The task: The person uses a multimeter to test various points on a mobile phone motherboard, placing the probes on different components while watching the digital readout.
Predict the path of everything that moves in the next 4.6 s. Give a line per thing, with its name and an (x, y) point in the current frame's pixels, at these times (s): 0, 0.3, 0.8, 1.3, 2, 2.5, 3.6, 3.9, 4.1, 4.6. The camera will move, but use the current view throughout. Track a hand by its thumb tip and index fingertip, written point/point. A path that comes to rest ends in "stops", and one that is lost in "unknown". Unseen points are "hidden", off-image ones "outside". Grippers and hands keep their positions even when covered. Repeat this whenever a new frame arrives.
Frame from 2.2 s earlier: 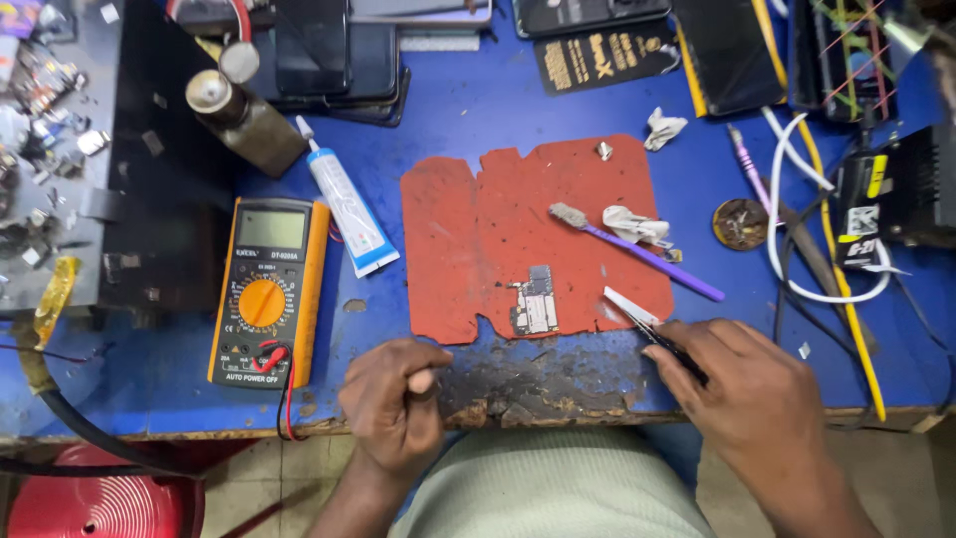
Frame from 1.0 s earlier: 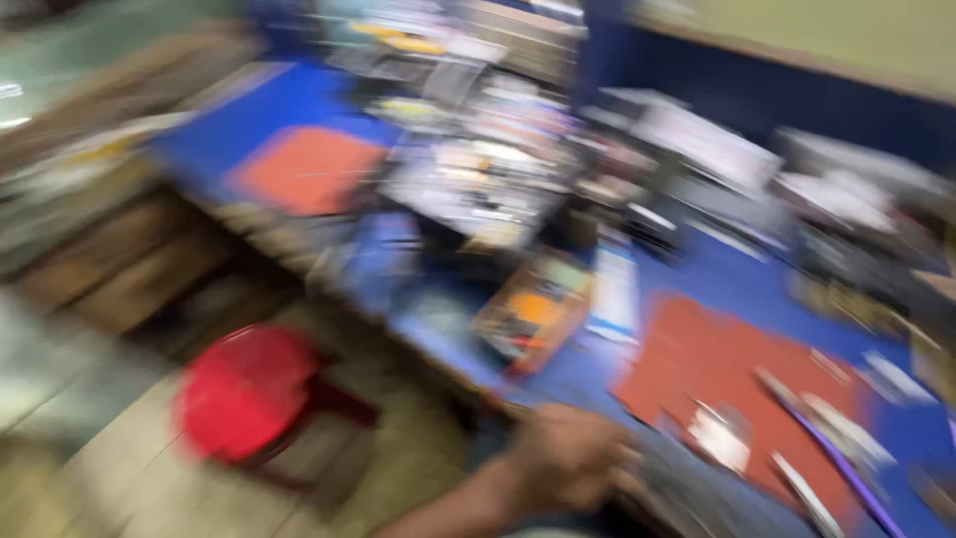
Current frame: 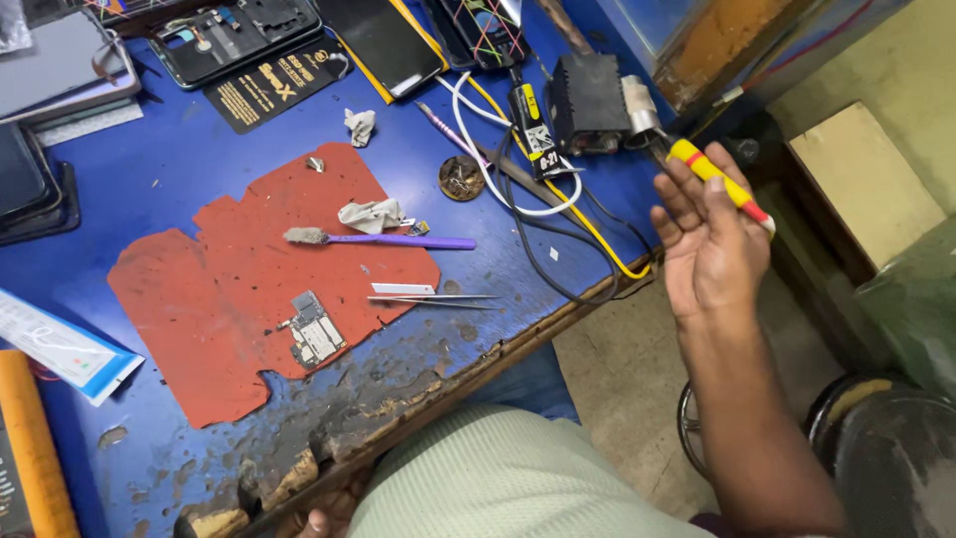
yellow-handled soldering iron: (699, 164) (698, 163) (649, 166) (665, 149) (715, 175) (749, 172) (754, 198) (796, 209) (685, 265) (547, 266)
black soldering iron stand with metal tube: (600, 105) (600, 105) (600, 105) (600, 105) (582, 89) (584, 101) (564, 103) stops
crumpled white tissue: (370, 215) (370, 215) (370, 215) (370, 215) (370, 215) (360, 179) (344, 193) stops
left hand: (323, 478)/(331, 427) (328, 479)/(330, 437) (343, 488)/(324, 452) (483, 321)/(476, 251) (577, 135)/(568, 6) (581, 140)/(581, 9) (592, 134)/(596, 54) (483, 183)/(513, 162) (427, 361)/(454, 324) (256, 454)/(178, 389)
right hand: (715, 183)/(708, 152) (700, 179)/(706, 149) (635, 171)/(646, 154) (659, 153)/(677, 143) (723, 178)/(732, 174) (787, 173)/(784, 180) (806, 204)/(780, 221) (850, 242)/(813, 208) (705, 295)/(714, 253) (557, 283)/(566, 256)

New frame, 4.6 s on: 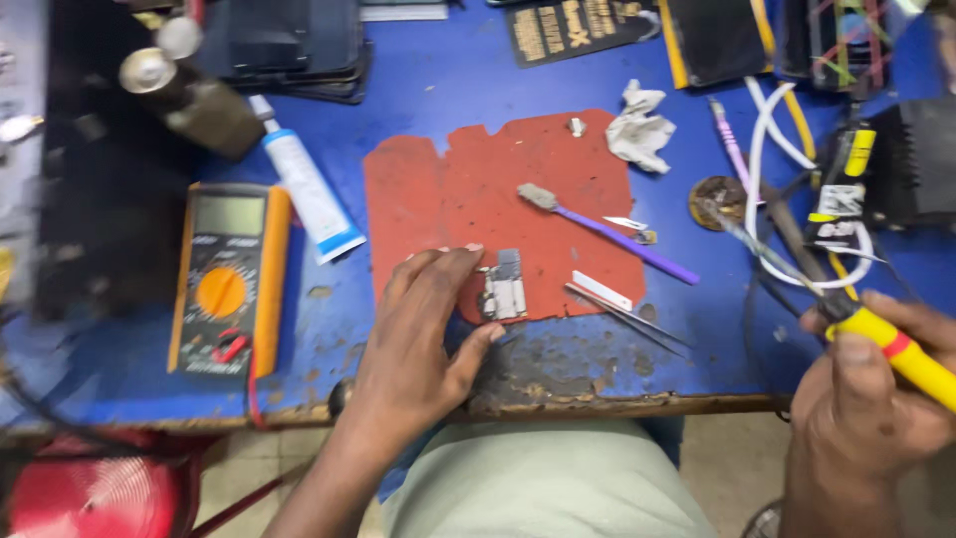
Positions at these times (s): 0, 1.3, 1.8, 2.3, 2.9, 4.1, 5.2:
yellow-handled soldering iron: (851, 317) (881, 337) (667, 368) stops
phone motherboard: (503, 287) (500, 292) (492, 276) (491, 270) stops
left hand: (493, 329)/(472, 250) (488, 332)/(479, 250) (488, 315)/(475, 231) stops
right hand: (859, 341)/(880, 318) (871, 368)/(864, 344) (667, 373)/(683, 349) stops

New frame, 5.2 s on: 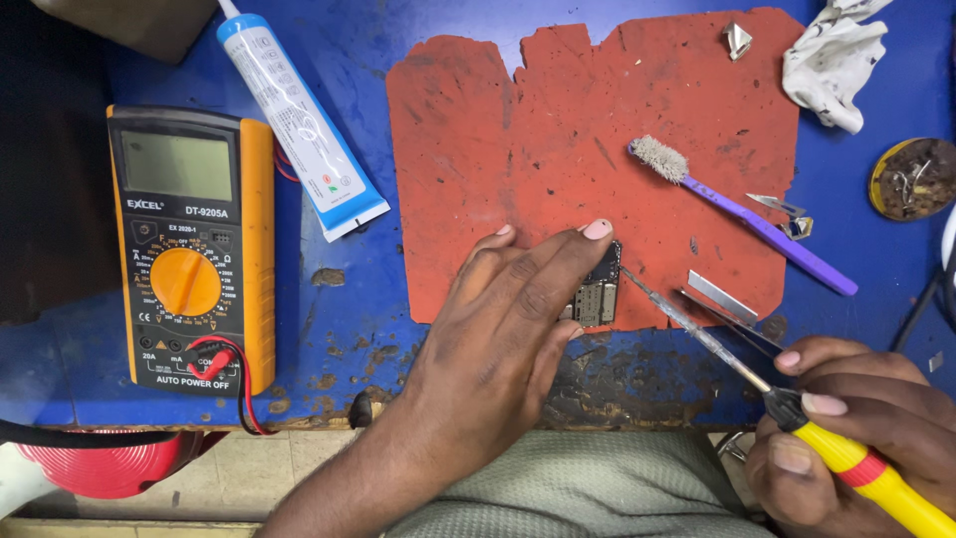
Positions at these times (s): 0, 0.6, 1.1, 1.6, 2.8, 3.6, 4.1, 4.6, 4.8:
yellow-handled soldering iron: (792, 414) (780, 411) (786, 406) (779, 399) (785, 393) (785, 391) (790, 391) stops
right hand: (792, 426)/(823, 399) (775, 422)/(815, 395) (790, 414)/(820, 389) (768, 412)/(807, 382) (776, 406)/(813, 382) (771, 403)/(806, 380) (776, 403)/(811, 378) (811, 408)/(831, 384) (804, 402)/(828, 378)

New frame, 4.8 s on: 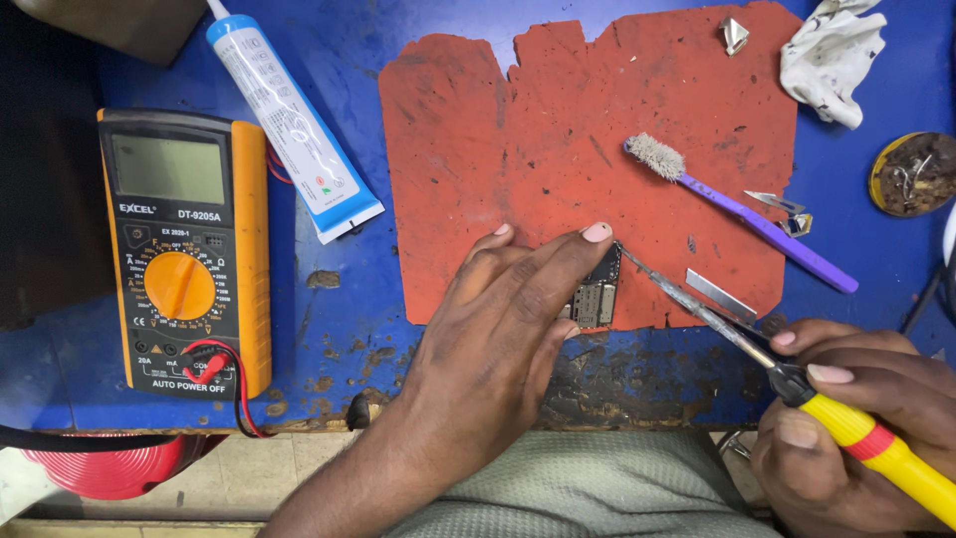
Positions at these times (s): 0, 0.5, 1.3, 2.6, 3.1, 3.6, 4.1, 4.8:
yellow-handled soldering iron: (796, 389) (801, 391) (799, 388) (791, 408) (776, 425) (769, 413) stops
left hand: (573, 326)/(591, 235) (569, 328)/(591, 236) (568, 330)/(595, 242) (572, 332)/(571, 229) (561, 324)/(574, 246) (556, 319)/(569, 244) stops
right hand: (809, 406)/(833, 382) (811, 410)/(844, 383) (815, 415)/(841, 391) (795, 422)/(833, 393) (769, 433)/(795, 413) (752, 421)/(786, 402) (760, 424)/(785, 402) (761, 417)/(784, 390)

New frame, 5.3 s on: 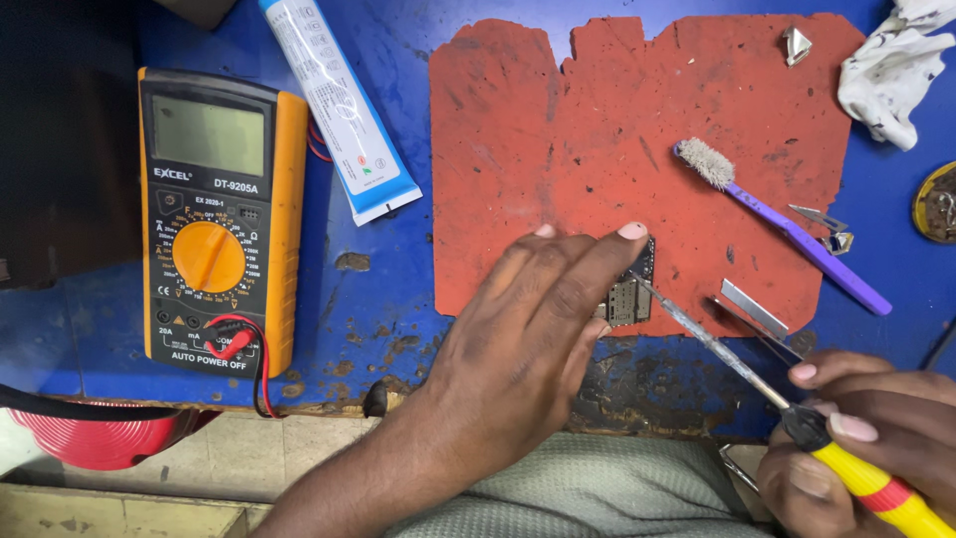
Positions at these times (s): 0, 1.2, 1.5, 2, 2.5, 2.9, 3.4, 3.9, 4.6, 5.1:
yellow-handled soldering iron: (810, 432) (781, 427) (781, 428) (773, 428) (776, 428) (800, 443) (822, 433) (808, 429) stops
right hand: (800, 442)/(851, 414) (761, 440)/(803, 420) (757, 444)/(798, 425) (753, 439)/(791, 422) (753, 439)/(796, 419) (779, 445)/(810, 432) (812, 446)/(857, 419) (796, 442)/(842, 412) (798, 439)/(842, 413) (804, 446)/(853, 414)

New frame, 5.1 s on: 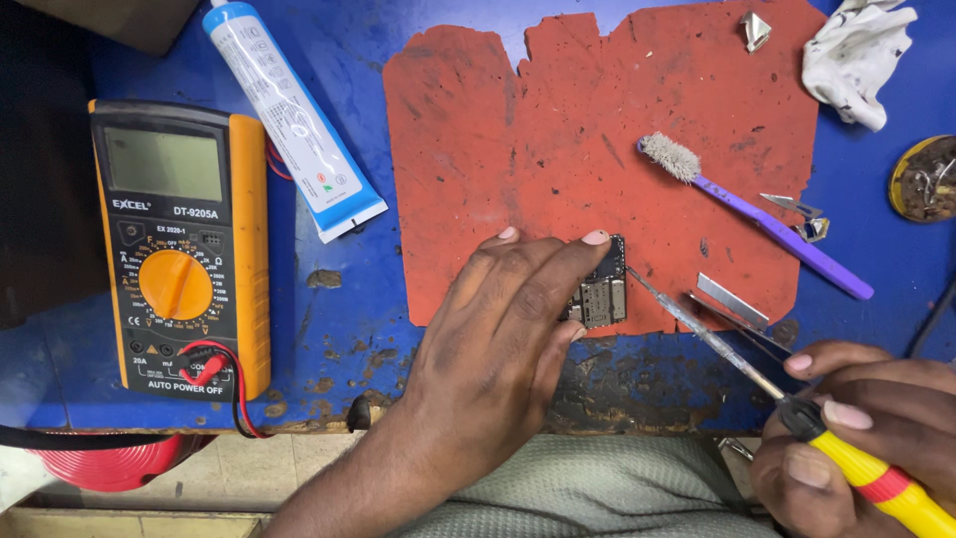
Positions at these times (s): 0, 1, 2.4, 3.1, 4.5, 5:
yellow-handled soldering iron: (807, 421) (798, 415) (799, 414) (801, 413) outside outside
phone motherboard: (602, 284) (600, 284) (603, 288) (603, 289) (593, 302) (621, 305)
left hand: (575, 329)/(594, 242) (575, 328)/(595, 242) (575, 332)/(597, 244) (575, 332)/(595, 247) (566, 348)/(575, 258) (569, 341)/(566, 269)
right hand: (799, 439)/(847, 404) (783, 433)/(832, 395) (791, 429)/(837, 395) (793, 426)/(840, 401) outside outside

